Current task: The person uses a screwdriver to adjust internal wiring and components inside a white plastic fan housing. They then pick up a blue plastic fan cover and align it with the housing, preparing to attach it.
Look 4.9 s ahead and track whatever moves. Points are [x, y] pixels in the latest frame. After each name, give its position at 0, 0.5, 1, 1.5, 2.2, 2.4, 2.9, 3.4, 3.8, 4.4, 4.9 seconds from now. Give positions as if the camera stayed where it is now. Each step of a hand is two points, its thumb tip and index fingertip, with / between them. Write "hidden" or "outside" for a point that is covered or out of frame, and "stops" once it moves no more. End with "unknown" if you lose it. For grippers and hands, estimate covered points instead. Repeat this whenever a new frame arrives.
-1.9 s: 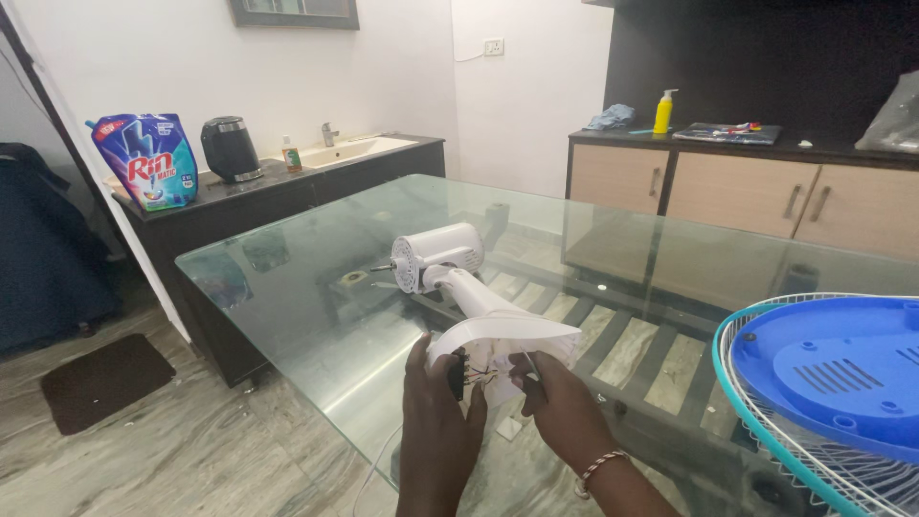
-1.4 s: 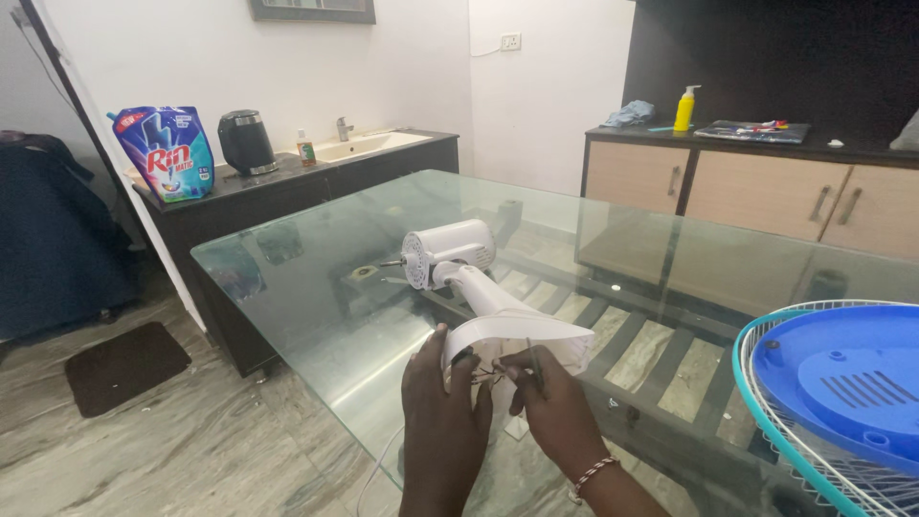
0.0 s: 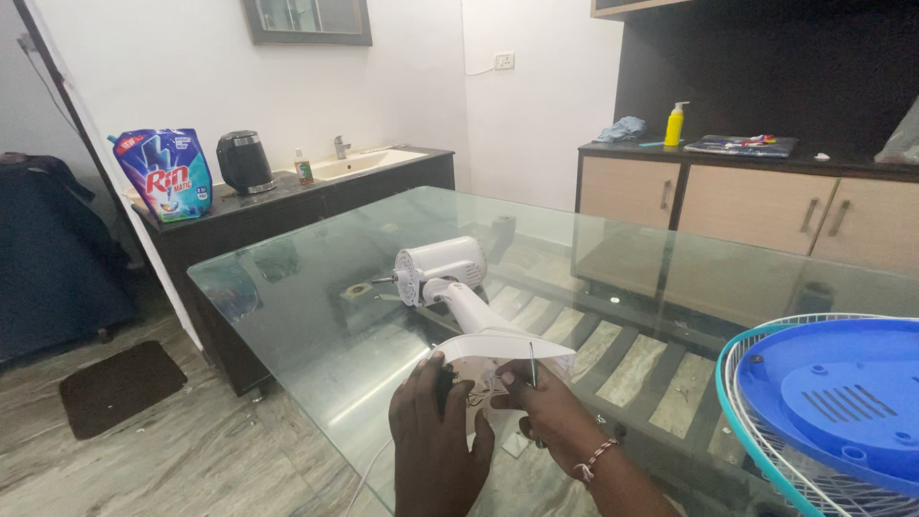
white plastic fan housing: [481, 330] [485, 331] [481, 335] [479, 337] [475, 338] [475, 338] [479, 335] [489, 331] [498, 342] [488, 343] [483, 340]
thin green-handled screwdriver: [534, 371] [554, 379] [585, 394] [632, 391] [649, 380] [659, 381] [527, 415] [527, 412] [555, 400] [548, 339] [526, 338]
left hand: [480, 418]/[462, 383] [476, 416]/[461, 384] [475, 418]/[457, 382] [474, 417]/[456, 385] [471, 421]/[455, 387] [472, 421]/[456, 388] [473, 416]/[451, 376] [490, 358]/[467, 354] [487, 330]/[461, 319] [500, 331]/[464, 313] [502, 342]/[464, 324]
right hand: [508, 372]/[500, 380] [520, 375]/[509, 377] [562, 403]/[565, 400] [611, 411]/[610, 405] [609, 385]/[609, 384] [615, 384]/[616, 384] [514, 417]/[512, 409] [513, 417]/[512, 408] [536, 394]/[525, 391] [524, 355]/[527, 356] [488, 368]/[531, 379]

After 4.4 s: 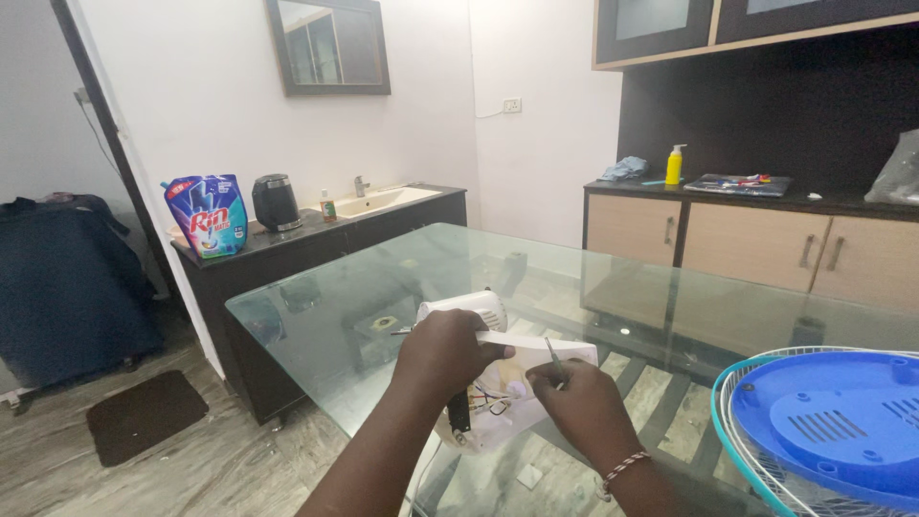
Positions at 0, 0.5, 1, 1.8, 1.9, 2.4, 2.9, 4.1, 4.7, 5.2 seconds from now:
white plastic fan housing: [503, 365] [498, 362] [493, 371] [481, 379] [481, 380] [475, 382] [474, 386] [501, 379] [507, 373] [508, 362]
thin green-handled screwdriver: [554, 362] [536, 361] [561, 370] [557, 378] [558, 381] [557, 377] [557, 383] [531, 429] [524, 432] [519, 415]
left hand: [513, 354]/[482, 339] [515, 363]/[482, 348] [496, 362]/[470, 344] [465, 398]/[448, 378] [464, 398]/[449, 376] [449, 399]/[440, 386] [442, 390]/[441, 391] [499, 393]/[489, 361] [501, 398]/[491, 357] [501, 375]/[493, 337]
right hand: [533, 376]/[536, 376] [502, 388]/[540, 398] [514, 369]/[521, 396] [519, 383]/[526, 395] [518, 382]/[525, 394] [517, 381]/[525, 395] [517, 378]/[524, 394] [524, 414]/[523, 401] [518, 413]/[511, 401] [516, 387]/[509, 384]

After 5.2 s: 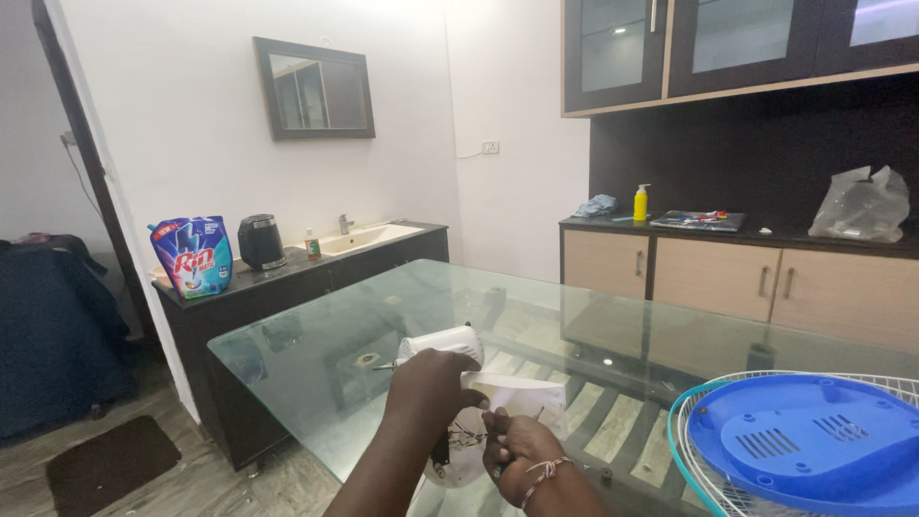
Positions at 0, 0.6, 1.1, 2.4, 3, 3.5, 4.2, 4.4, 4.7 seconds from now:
white plastic fan housing: [488, 393] [488, 390] [481, 388] [482, 384] [474, 387] stops
thin green-handled screwdriver: [501, 445] [501, 444] [505, 448] [539, 388] [536, 373] [530, 369] [530, 366] stops
left hand: [481, 406]/[473, 370] [477, 400]/[474, 367] [464, 380]/[479, 351] [459, 372]/[469, 375] [470, 367]/[475, 368] stops
right hand: [497, 418]/[491, 415] [488, 405]/[485, 411] [489, 402]/[485, 402] [497, 398]/[494, 400] [492, 383]/[485, 375] [488, 374]/[490, 373] stops

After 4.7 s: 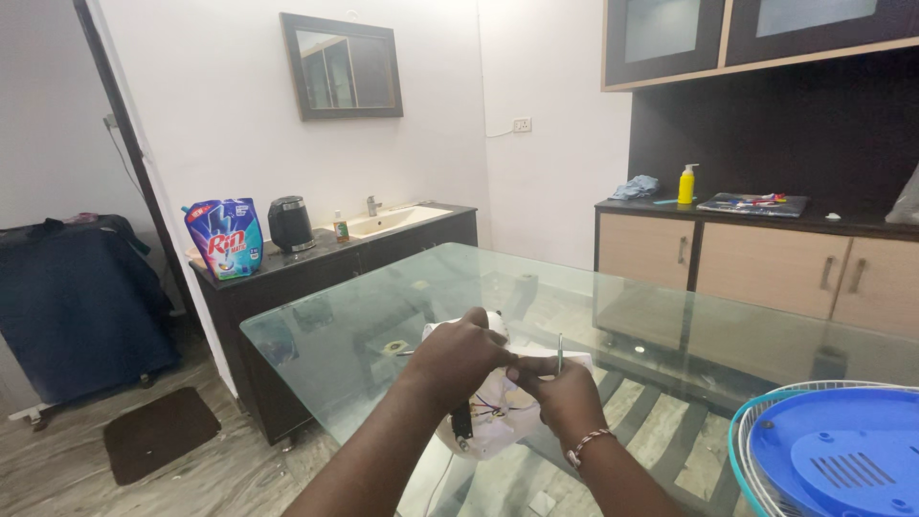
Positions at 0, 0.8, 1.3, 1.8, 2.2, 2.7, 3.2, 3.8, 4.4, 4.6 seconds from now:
white plastic fan housing: [497, 388] [501, 384] [504, 411] [498, 411] [487, 399] [488, 380] [484, 389] [475, 403] [475, 388] [474, 386]
thin green-handled screwdriver: [559, 359] [589, 369] [539, 437] [516, 431] [511, 424] [503, 401] [531, 385] [497, 384] [498, 363] [500, 366]
left hand: [493, 364]/[510, 367] [486, 362]/[502, 365] [494, 398]/[502, 408] [492, 400]/[502, 410] [480, 378]/[491, 387] [469, 351]/[475, 357] [467, 364]/[476, 371] [469, 360]/[478, 371] [444, 349]/[467, 349] [448, 353]/[467, 349]
right hand: [511, 376]/[516, 376] [567, 385]/[557, 385] [540, 454]/[539, 442] [526, 451]/[526, 440] [516, 429]/[513, 414] [517, 407]/[512, 398] [511, 422]/[508, 418] [497, 396]/[502, 399] [497, 379]/[491, 374] [507, 383]/[493, 370]

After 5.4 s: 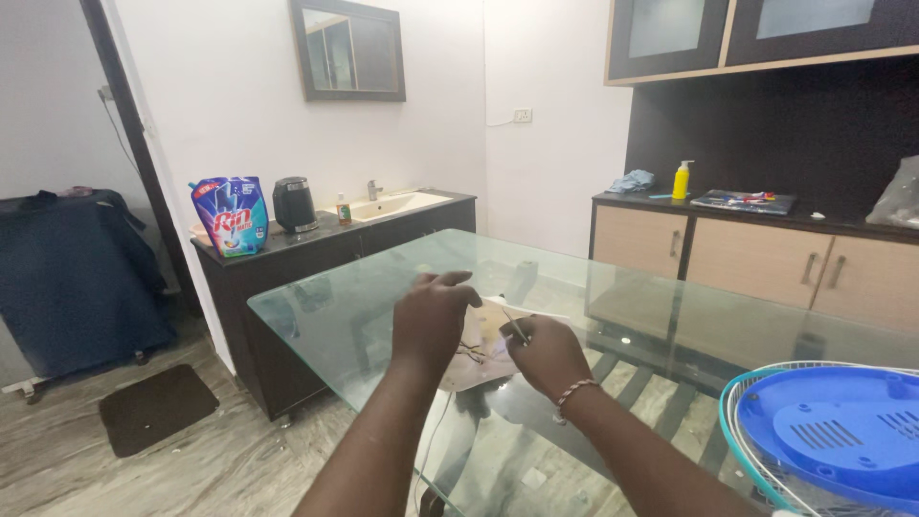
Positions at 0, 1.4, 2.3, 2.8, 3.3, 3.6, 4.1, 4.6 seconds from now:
white plastic fan housing: [484, 342] [479, 346] [493, 339] [498, 341] [496, 342] [500, 341] stops
thin green-handled screwdriver: [515, 329] [503, 336] [512, 321] [513, 328] [514, 331] [517, 331] [525, 336] [526, 351]
left hand: [463, 300]/[473, 305] [463, 330]/[467, 335] [508, 330]/[477, 335] [497, 332]/[478, 333] [493, 338]/[488, 333] [498, 329]/[484, 327] [480, 331]/[480, 336] [489, 335]/[489, 339]
right hand: [510, 340]/[509, 336] [489, 351]/[489, 358] [504, 330]/[510, 331] [499, 325]/[499, 329] [502, 325]/[503, 332] [504, 325]/[507, 326] [517, 336]/[509, 337] [527, 355]/[532, 361]

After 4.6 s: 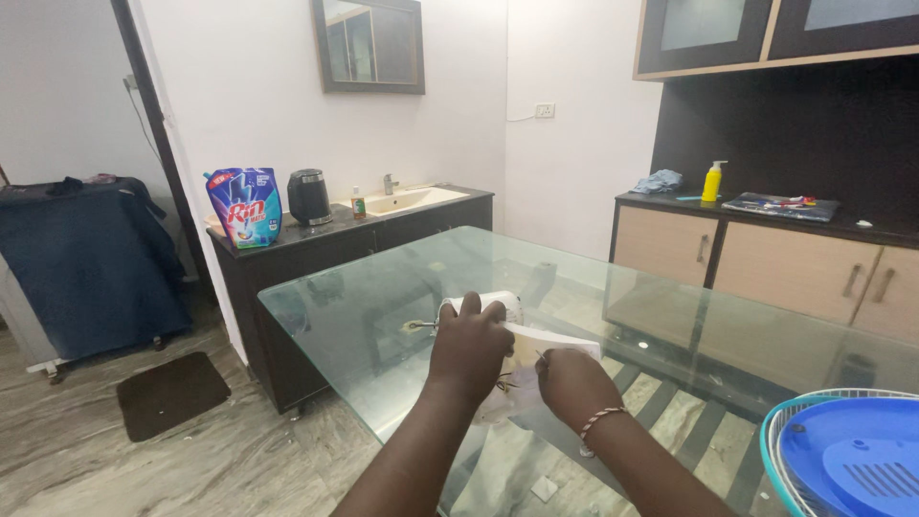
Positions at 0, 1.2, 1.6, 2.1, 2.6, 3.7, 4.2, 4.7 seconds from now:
white plastic fan housing: [518, 359] [506, 350] [502, 354] [509, 359] stops
thin green-handled screwdriver: [541, 363] [509, 361] hidden hidden hidden [508, 355] [515, 364] [531, 366]
left hand: [502, 347]/[503, 351] [505, 351]/[488, 335] [490, 354]/[494, 336] [510, 358]/[489, 333] [506, 347]/[492, 332] [499, 350]/[499, 338] [495, 352]/[499, 343] [498, 351]/[498, 348]
right hand: [543, 368]/[548, 374] [506, 366]/[518, 373] [501, 368]/[513, 360] [530, 368]/[536, 342] [524, 359]/[530, 333] [504, 364]/[502, 335] [507, 362]/[502, 344] [525, 361]/[512, 338]

